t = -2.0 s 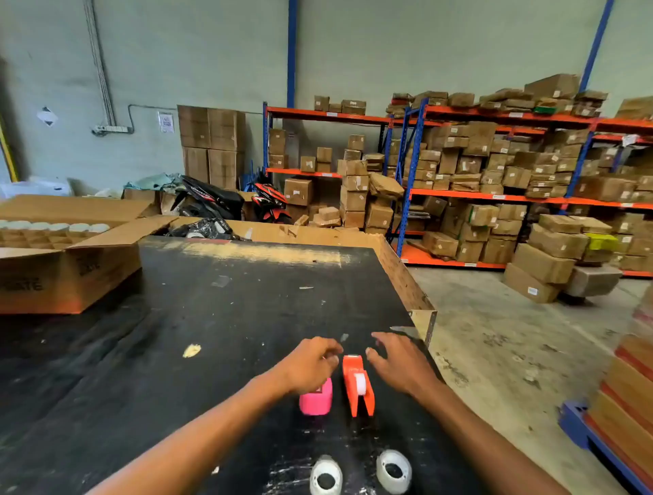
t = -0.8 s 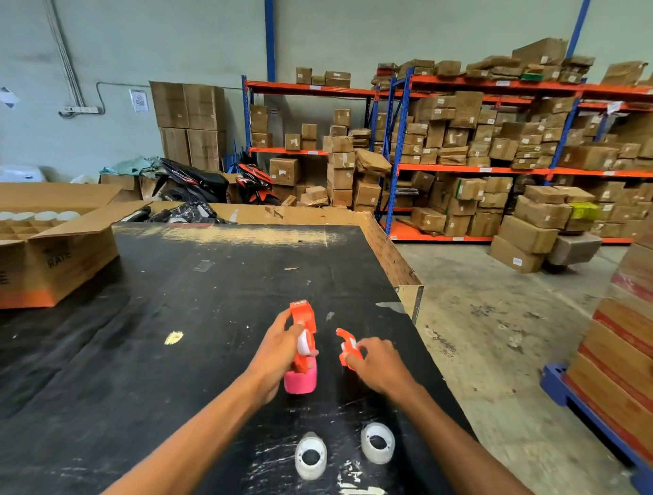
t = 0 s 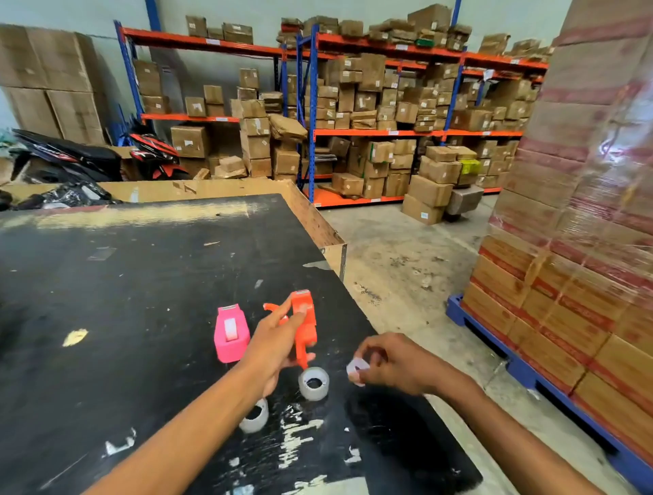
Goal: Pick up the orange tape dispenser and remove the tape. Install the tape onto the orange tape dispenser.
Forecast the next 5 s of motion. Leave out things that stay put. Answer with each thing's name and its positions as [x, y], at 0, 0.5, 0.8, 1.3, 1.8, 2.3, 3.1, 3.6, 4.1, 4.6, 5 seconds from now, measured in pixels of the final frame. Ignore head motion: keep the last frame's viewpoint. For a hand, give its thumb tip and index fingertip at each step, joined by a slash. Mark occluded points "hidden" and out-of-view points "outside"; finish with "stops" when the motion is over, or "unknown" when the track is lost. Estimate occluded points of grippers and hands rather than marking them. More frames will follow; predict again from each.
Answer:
orange tape dispenser body: [304, 322] [286, 326] [250, 328] [246, 326] [221, 327] [220, 331] [230, 318] [232, 304] [220, 302] [224, 294] [226, 283]
orange dispenser side cover: [271, 307] [271, 307] [271, 307] [271, 307] [279, 324] [264, 319] [245, 322] [249, 314] [239, 311] [242, 304] [243, 295]
thin white tape roll: [358, 371] [367, 397] stops
clear tape roll: [314, 383] [316, 382] [289, 330] [254, 337] [232, 337] [229, 340] [237, 333] [238, 320] [227, 320] [233, 314] [234, 302]
left hand: [306, 308]/[304, 291] [286, 315]/[283, 299] [249, 317]/[252, 308] [243, 313]/[261, 312] [220, 317]/[230, 310] [220, 318]/[226, 311] [226, 306]/[237, 297] [226, 292]/[239, 285] [216, 293]/[229, 283] [220, 282]/[232, 272] [220, 275]/[233, 266]
right hand: [348, 375]/[355, 367] [306, 397]/[309, 358] [291, 339]/[284, 322] [257, 353]/[252, 322] [274, 311]/[289, 324] [265, 322]/[259, 317] [251, 326]/[243, 306] [242, 300]/[243, 279] [234, 299]/[222, 284] [239, 284]/[219, 284] [245, 271]/[231, 294]

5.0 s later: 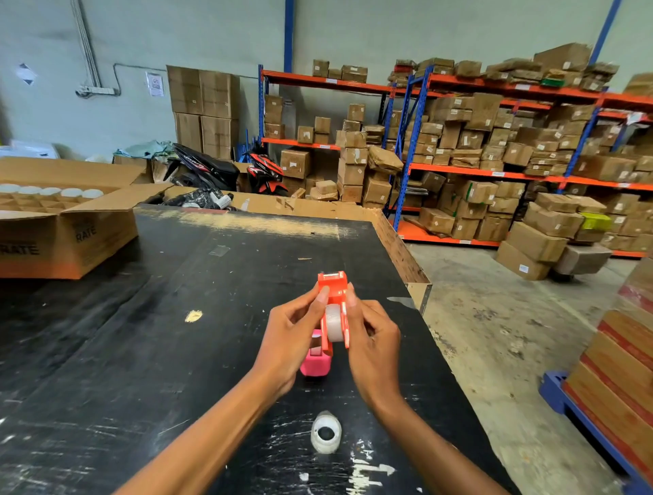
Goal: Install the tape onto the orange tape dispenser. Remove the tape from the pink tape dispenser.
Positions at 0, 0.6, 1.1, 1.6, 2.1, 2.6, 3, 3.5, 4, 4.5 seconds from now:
orange tape dispenser body: [330, 303] [322, 313] [329, 327] [333, 330] [344, 331] [365, 337] [367, 336] [358, 338] stops
orange dispenser side cover: [346, 318] [335, 337] [340, 343] [343, 346] [361, 340] [382, 344] [386, 345] [366, 344] stops
clear tape roll: [334, 322] [327, 334] [332, 350] [331, 356] [347, 344] [368, 348] stops
left hand: [327, 295]/[336, 288] [321, 299]/[329, 290] [345, 321]/[343, 296] [342, 337]/[338, 300] [352, 322]/[352, 319] [368, 330]/[369, 341] [364, 336]/[373, 342] [334, 342]/[325, 317] [327, 371]/[318, 343] [323, 374]/[310, 332]
right hand: [349, 296]/[332, 313] [321, 322]/[325, 316] [336, 285]/[337, 286] [340, 294]/[339, 295] [364, 285]/[362, 303] [374, 337]/[372, 355] [373, 340]/[371, 360] [368, 315]/[370, 333] [311, 333]/[327, 328] [317, 335]/[326, 341]

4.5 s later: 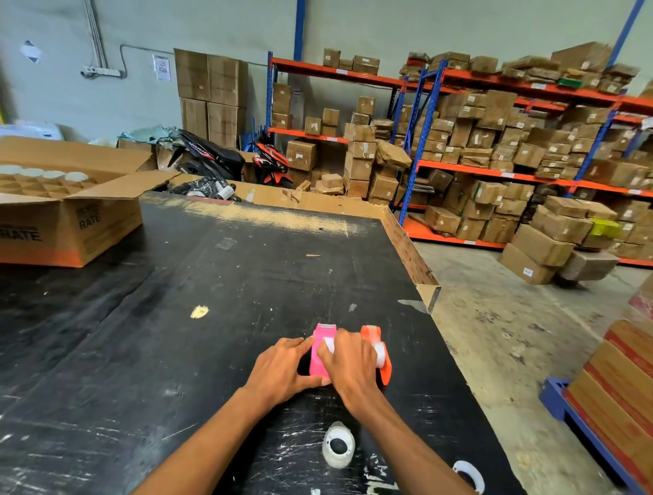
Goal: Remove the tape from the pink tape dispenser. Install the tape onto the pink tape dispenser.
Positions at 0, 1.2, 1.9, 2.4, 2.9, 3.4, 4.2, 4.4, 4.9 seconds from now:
clear tape roll: [338, 446] [338, 446] [339, 444] [321, 386] [320, 382] [317, 384] [319, 374] [329, 362] [329, 337]
thin white tape roll: [329, 346] [360, 374] [372, 420] [379, 451] stops
small clear tape spindle: hidden [331, 380] [314, 402] [304, 396] [303, 387] [311, 382] [324, 375] hidden hidden
left hand: [335, 381]/[321, 335] [333, 368]/[345, 377] [306, 400]/[314, 393] [297, 393]/[309, 385] [304, 385]/[314, 367] [306, 378]/[317, 369] [329, 370]/[331, 374] [327, 358]/[329, 356] [347, 353]/[328, 320]
right hand: [329, 340]/[337, 346] [349, 390]/[369, 389] [325, 463]/[331, 409] [321, 408]/[320, 360] [317, 402]/[316, 347] [314, 402]/[314, 358] [314, 390]/[314, 353] [326, 378]/[327, 341] [334, 329]/[341, 326]

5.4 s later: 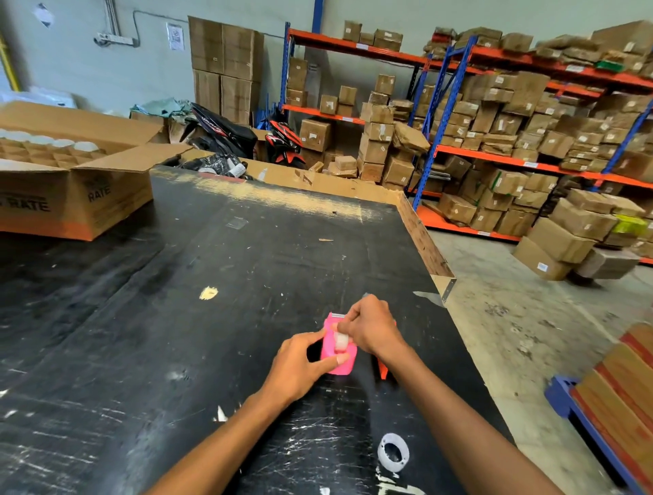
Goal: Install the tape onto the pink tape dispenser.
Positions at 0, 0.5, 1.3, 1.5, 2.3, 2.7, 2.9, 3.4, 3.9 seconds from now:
left hand: [351, 357]/[338, 329] [348, 358]/[341, 331] [345, 347]/[335, 330] [343, 328]/[330, 343] [341, 333]/[331, 342] [340, 334]/[333, 339] [341, 332]/[332, 332] [406, 400]/[399, 382] [409, 469]/[412, 436]
right hand: [341, 327]/[344, 332] [334, 337]/[336, 328] [347, 315]/[344, 317] [341, 312]/[339, 312] [340, 315]/[337, 317] [338, 312]/[338, 315] [346, 299]/[349, 309] [425, 376]/[427, 381] outside/[466, 471]

